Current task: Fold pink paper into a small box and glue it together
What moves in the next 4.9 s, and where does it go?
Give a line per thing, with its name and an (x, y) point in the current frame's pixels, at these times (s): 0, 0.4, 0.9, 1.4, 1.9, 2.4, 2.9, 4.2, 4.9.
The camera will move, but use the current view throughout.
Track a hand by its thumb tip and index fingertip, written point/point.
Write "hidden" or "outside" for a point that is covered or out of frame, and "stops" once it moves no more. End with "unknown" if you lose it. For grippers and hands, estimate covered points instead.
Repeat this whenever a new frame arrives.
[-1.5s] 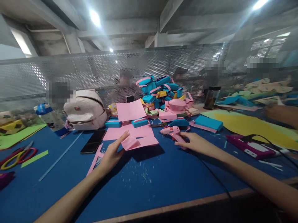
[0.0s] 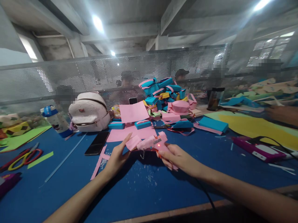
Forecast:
pink folded paper box: (135, 142) (135, 143) (135, 142) (135, 142) (135, 143) (137, 143) (138, 142) (137, 141) (132, 132)
pink hot glue gun: (158, 146) (159, 145) (159, 145) (158, 145) (161, 144) (168, 143) (172, 142) (170, 139) (180, 126)
left hand: (132, 150)/(131, 133) (132, 150)/(132, 133) (132, 150)/(132, 133) (132, 150)/(132, 133) (132, 150)/(133, 135) (133, 149)/(132, 133) (131, 149)/(132, 133) (129, 148)/(132, 134) (125, 139)/(123, 132)
right hand: (158, 150)/(159, 158) (160, 149)/(161, 158) (160, 150)/(163, 160) (159, 150)/(163, 161) (162, 149)/(171, 163) (166, 148)/(178, 164) (170, 148)/(181, 164) (169, 146)/(169, 152) (178, 129)/(178, 135)

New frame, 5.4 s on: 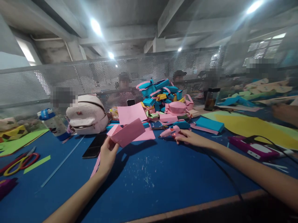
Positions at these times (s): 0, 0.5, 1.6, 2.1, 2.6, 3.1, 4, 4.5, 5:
pink folded paper box: (128, 133) (132, 135) (140, 147) (140, 147) (140, 149) (140, 149) (140, 150) stops
pink hot glue gun: (172, 132) (179, 135) stops
left hand: (121, 140)/(118, 133) (124, 142)/(122, 134) (131, 152)/(134, 142) (131, 153)/(133, 138) (129, 153)/(132, 143) (129, 154)/(131, 144) (128, 155)/(132, 144) (130, 156)/(134, 145) (129, 156)/(134, 145)
right hand: (174, 136)/(174, 139) (178, 131)/(178, 129) (149, 140)/(151, 142) (149, 141)/(151, 143) (149, 142)/(150, 144) (148, 143)/(150, 144) (147, 145)/(148, 146) (147, 148)/(147, 149) (146, 148)/(148, 149)

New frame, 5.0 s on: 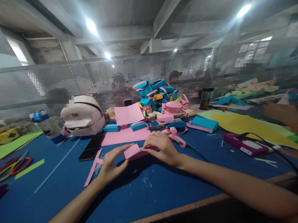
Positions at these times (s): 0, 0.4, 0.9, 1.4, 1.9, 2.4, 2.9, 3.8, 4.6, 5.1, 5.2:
left hand: (126, 157)/(131, 146) (128, 158)/(132, 146) (128, 157)/(131, 145) (130, 157)/(131, 155) (132, 156)/(131, 142) (129, 158)/(134, 147) (130, 158)/(135, 147) (129, 156)/(130, 154) (129, 155)/(129, 151) stops
right hand: (143, 149)/(145, 149) (142, 152)/(141, 150) (142, 152)/(141, 151) (141, 152)/(141, 151) (141, 152)/(141, 150) (141, 154)/(139, 145) (141, 155)/(139, 146) (142, 150)/(143, 150) (143, 149)/(144, 150) stops

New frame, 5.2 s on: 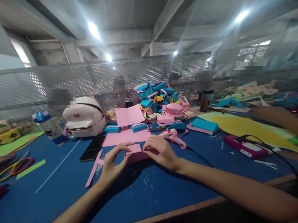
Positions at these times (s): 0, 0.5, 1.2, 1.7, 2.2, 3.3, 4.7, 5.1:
pink folded paper box: (139, 153) (138, 153) (137, 154) (137, 153) (137, 155) (128, 152) stops
left hand: (129, 154)/(130, 153) (130, 154)/(130, 153) (132, 156)/(133, 147) (132, 157)/(133, 148) (134, 158)/(134, 149) (129, 157)/(131, 146) (128, 154)/(130, 144) (128, 153)/(130, 144)
right hand: (145, 149)/(145, 151) (145, 151)/(145, 153) (144, 153)/(144, 155) (144, 154)/(142, 152) (143, 154)/(142, 154) (128, 154)/(131, 152) (132, 150)/(132, 148) (131, 150)/(132, 147)

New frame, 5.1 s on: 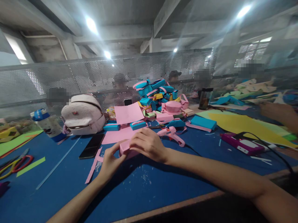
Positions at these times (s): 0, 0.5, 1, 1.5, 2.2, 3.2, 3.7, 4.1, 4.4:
left hand: (127, 151)/(129, 142) (124, 147)/(124, 139) (124, 148)/(125, 140) (124, 148)/(125, 141) (125, 149)/(126, 140) (126, 152)/(128, 139) (115, 139)/(118, 136) stops
right hand: (130, 148)/(131, 144) (133, 140)/(132, 138) (132, 139)/(132, 138) (132, 139)/(133, 138) (132, 140)/(133, 139) (133, 143)/(134, 143) (139, 184)/(151, 182) unknown

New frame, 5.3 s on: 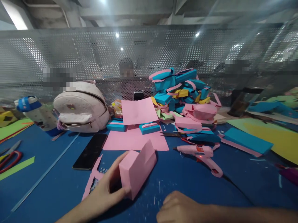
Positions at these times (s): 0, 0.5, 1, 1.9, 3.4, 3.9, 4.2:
pink folded paper box: (138, 168) (145, 166) (138, 167) (136, 163) (132, 180) (132, 184) (132, 181)
left hand: (128, 186)/(126, 154) (124, 183)/(144, 183) (123, 170)/(126, 153) (126, 172)/(115, 144) (127, 177)/(135, 169) (126, 177)/(134, 169) (132, 184)/(135, 164)
right hand: outside (178, 204)/(151, 159) (159, 171)/(147, 159) (159, 181)/(151, 163) (138, 172)/(137, 173) (133, 201)/(133, 177) (134, 194)/(135, 176)

